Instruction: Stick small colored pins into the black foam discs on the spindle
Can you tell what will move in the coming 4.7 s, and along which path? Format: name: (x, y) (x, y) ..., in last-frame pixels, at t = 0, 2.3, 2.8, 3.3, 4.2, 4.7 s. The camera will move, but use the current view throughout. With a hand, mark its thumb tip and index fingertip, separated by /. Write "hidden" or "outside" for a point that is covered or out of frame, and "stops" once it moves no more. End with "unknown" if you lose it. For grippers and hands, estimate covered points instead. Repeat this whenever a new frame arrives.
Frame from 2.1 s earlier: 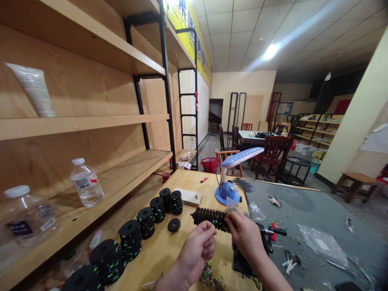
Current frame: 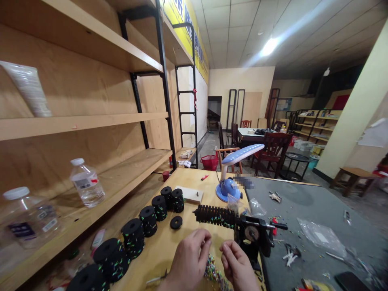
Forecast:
left hand: (210, 241)/(214, 245) (211, 168)/(212, 168) unknown

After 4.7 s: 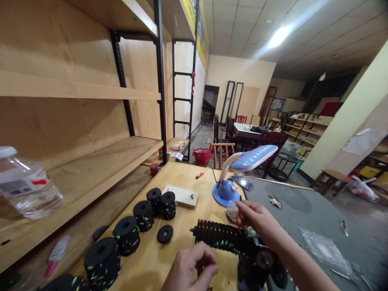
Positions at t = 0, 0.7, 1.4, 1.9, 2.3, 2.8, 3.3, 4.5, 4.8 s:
row of black foam discs on spindle: (220, 236) (228, 237) (228, 239) (227, 239) (228, 240) (229, 241) (229, 237) (234, 242) (234, 241)
left hand: (214, 267)/(215, 271) (232, 237)/(226, 229) (233, 255)/(230, 229) (227, 252)/(228, 232) (226, 253)/(229, 234) (226, 250)/(235, 234) (226, 248)/(236, 242) (229, 250)/(236, 241) (227, 248)/(234, 241)
right hand: (236, 200)/(242, 216) (275, 260)/(278, 286) (247, 256)/(246, 261) (238, 254)/(238, 259) (240, 258)/(239, 258) (238, 248)/(238, 251) (237, 240)/(237, 247) outside outside

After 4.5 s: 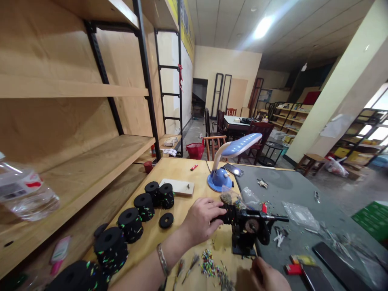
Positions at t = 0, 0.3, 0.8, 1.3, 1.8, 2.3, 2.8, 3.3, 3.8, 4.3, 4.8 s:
row of black foam discs on spindle: (226, 214) (226, 214) (225, 215) (224, 214) (222, 213) (217, 215) (218, 216) (218, 217) (228, 212) (219, 216) (226, 214)
left hand: (221, 220)/(227, 213) (220, 219)/(225, 213) (221, 220)/(226, 212) (222, 222)/(227, 208) (223, 220)/(223, 207) (223, 212)/(221, 205) unknown
right hand: (255, 268)/(254, 275) (272, 276)/(271, 282) (265, 271)/(263, 269) (218, 229)/(215, 227) (220, 236)/(216, 241) (222, 237)/(217, 238) (227, 240)/(219, 248) (224, 234)/(218, 243) (222, 227)/(217, 236) (223, 226)/(217, 235) (222, 226)/(216, 232)

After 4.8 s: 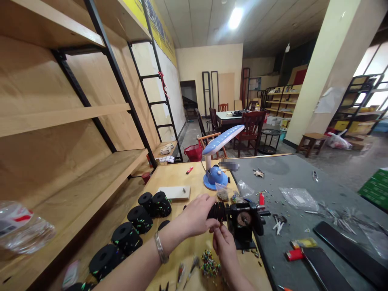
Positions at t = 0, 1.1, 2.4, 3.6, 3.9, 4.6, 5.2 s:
row of black foam discs on spindle: (216, 212) (216, 211) (210, 212) (204, 218) stops
left hand: (219, 223)/(218, 207) (217, 220)/(218, 205) (218, 217)/(214, 207) stops
right hand: (214, 225)/(211, 232) (216, 228)/(212, 237) (220, 227)/(214, 235) (282, 275)/(276, 272) (277, 266)/(275, 272) (223, 230)/(220, 231) (219, 227)/(218, 227)

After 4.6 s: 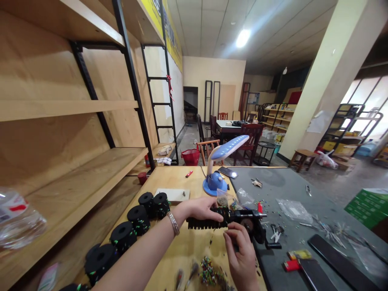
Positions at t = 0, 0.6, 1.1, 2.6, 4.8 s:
right hand: (228, 235)/(225, 236) (224, 232)/(222, 232) (224, 231)/(222, 230) (223, 229)/(223, 230) (219, 231)/(218, 235)

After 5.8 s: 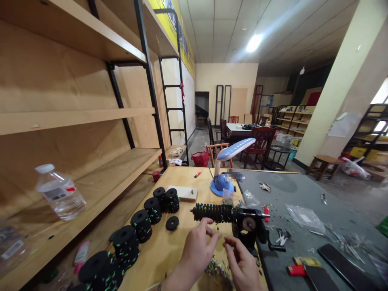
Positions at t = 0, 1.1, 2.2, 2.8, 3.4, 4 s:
row of black foam discs on spindle: (213, 213) (213, 213) (214, 213) (216, 214) (222, 213) (222, 213)
left hand: (218, 232)/(216, 228) (212, 260)/(216, 270) (217, 206)/(218, 206) (217, 205)/(218, 208) (218, 214)/(219, 213) (215, 215)/(220, 214)
right hand: (225, 245)/(223, 241) (223, 245)/(225, 253) (231, 196)/(233, 201) (237, 206)/(237, 211) (236, 227)/(237, 236) (230, 248)/(230, 255)

